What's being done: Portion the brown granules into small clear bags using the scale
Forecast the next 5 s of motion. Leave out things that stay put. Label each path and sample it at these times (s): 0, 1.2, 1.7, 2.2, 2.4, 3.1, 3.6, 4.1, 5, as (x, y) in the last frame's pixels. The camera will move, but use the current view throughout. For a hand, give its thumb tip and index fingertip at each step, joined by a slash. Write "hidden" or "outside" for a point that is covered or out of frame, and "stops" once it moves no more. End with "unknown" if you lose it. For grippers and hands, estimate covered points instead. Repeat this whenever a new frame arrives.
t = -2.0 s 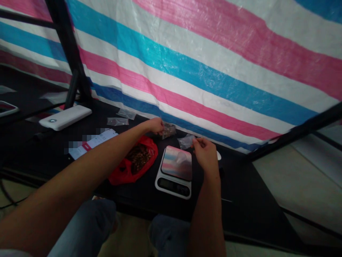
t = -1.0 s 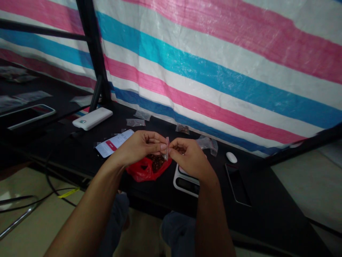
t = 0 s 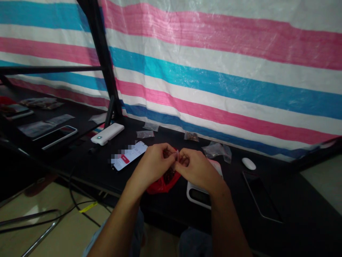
small clear zip bag: (176, 157) (171, 155) (167, 161) hidden hidden hidden hidden (183, 143) (196, 147)
red plastic bag of brown granules: (163, 180) (163, 180) (163, 180) (163, 171) stops
left hand: (174, 155)/(177, 158) (171, 163)/(173, 148) (157, 163)/(159, 160) (161, 156)/(163, 156) (164, 154)/(169, 153) (158, 158)/(162, 153) (161, 155)/(162, 153) (180, 150)/(186, 142) (189, 137)/(185, 133)
right hand: (176, 163)/(177, 166) (178, 158)/(173, 159) (180, 165)/(173, 168) (183, 158)/(182, 160) (182, 157)/(179, 161) (181, 160)/(177, 163) (182, 159)/(177, 161) (178, 166)/(173, 169) (173, 167)/(169, 169)

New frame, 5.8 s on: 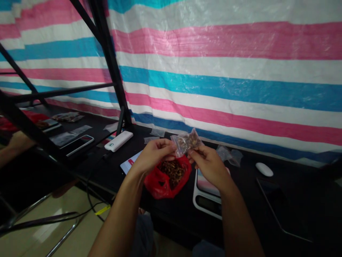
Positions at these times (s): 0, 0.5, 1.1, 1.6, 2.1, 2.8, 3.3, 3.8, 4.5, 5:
small clear zip bag: (186, 143) (174, 153) (178, 163) (174, 161) (168, 160) (170, 161) (167, 160) (167, 160) (166, 161) (166, 157)
left hand: (180, 144)/(174, 148) (178, 157)/(174, 157) (179, 163)/(170, 169) (180, 162)/(178, 159) (172, 169)/(168, 160) (165, 167)/(169, 156) (166, 160)/(168, 153) (167, 156)/(164, 157) (163, 156)/(161, 158) (161, 158)/(164, 159)
right hand: (189, 151)/(186, 157) (173, 159)/(175, 162) (185, 164)/(184, 171) (182, 159)/(180, 165) (183, 165)/(179, 171) (184, 164)/(178, 165) (184, 163)/(178, 163) (183, 164)/(179, 164) (179, 164)/(174, 165) (175, 169)/(165, 166)

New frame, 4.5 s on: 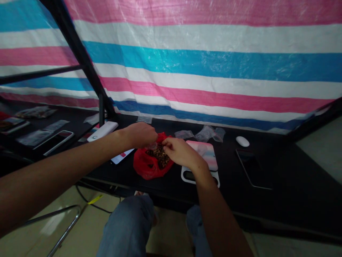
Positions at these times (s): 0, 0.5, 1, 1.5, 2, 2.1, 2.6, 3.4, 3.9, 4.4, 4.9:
small clear zip bag: (153, 146) (153, 142) (150, 141) (161, 124) (185, 129) (182, 132) stops
left hand: (149, 141)/(148, 143) (148, 144)/(151, 144) (145, 144)/(149, 143) (164, 132)/(161, 127) (189, 135)/(187, 125) (192, 127)/(188, 115) (151, 163)/(155, 151) (145, 166)/(150, 162) (147, 175)/(149, 152) (156, 167)/(155, 146) (166, 169)/(163, 141)
right hand: (165, 147)/(161, 149) (162, 151)/(152, 150) (161, 152)/(152, 150) (159, 151)/(156, 150) (155, 154)/(152, 149) (156, 153)/(153, 149) (159, 153)/(155, 151) (167, 144)/(158, 144) (173, 154)/(161, 145) (175, 148)/(164, 143) (172, 160)/(168, 155)

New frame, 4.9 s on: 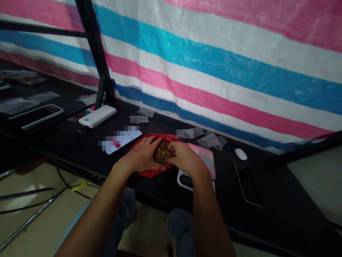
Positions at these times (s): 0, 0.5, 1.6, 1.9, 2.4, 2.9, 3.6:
left hand: (162, 169)/(163, 139) (163, 157)/(166, 140) (156, 149)/(162, 147) (155, 147)/(161, 144) stops
right hand: (170, 161)/(166, 155) (170, 151)/(165, 152) (166, 148)/(161, 149) (175, 146)/(170, 147) (207, 152)/(203, 153) (205, 153)/(200, 150) (171, 148)/(167, 144)

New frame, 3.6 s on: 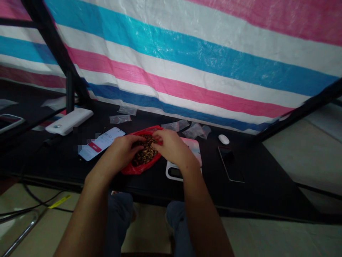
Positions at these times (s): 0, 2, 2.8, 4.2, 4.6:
right hand: (156, 144)/(152, 140) (144, 145)/(140, 145) (189, 140)/(186, 136) (152, 148)/(148, 144) (149, 148)/(145, 149)

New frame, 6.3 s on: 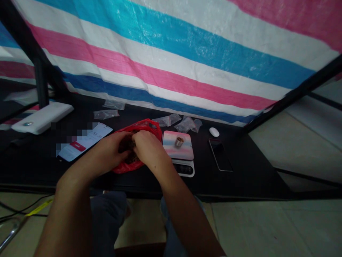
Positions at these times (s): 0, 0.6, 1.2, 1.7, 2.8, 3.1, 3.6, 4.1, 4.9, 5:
right hand: (135, 146)/(131, 143) (158, 135)/(155, 136) (181, 138)/(178, 137) (180, 138)/(178, 135) (133, 143)/(128, 144) (141, 142)/(137, 144) (183, 137)/(180, 138) (181, 138)/(177, 139) (182, 139)/(179, 133) (184, 138)/(178, 133)

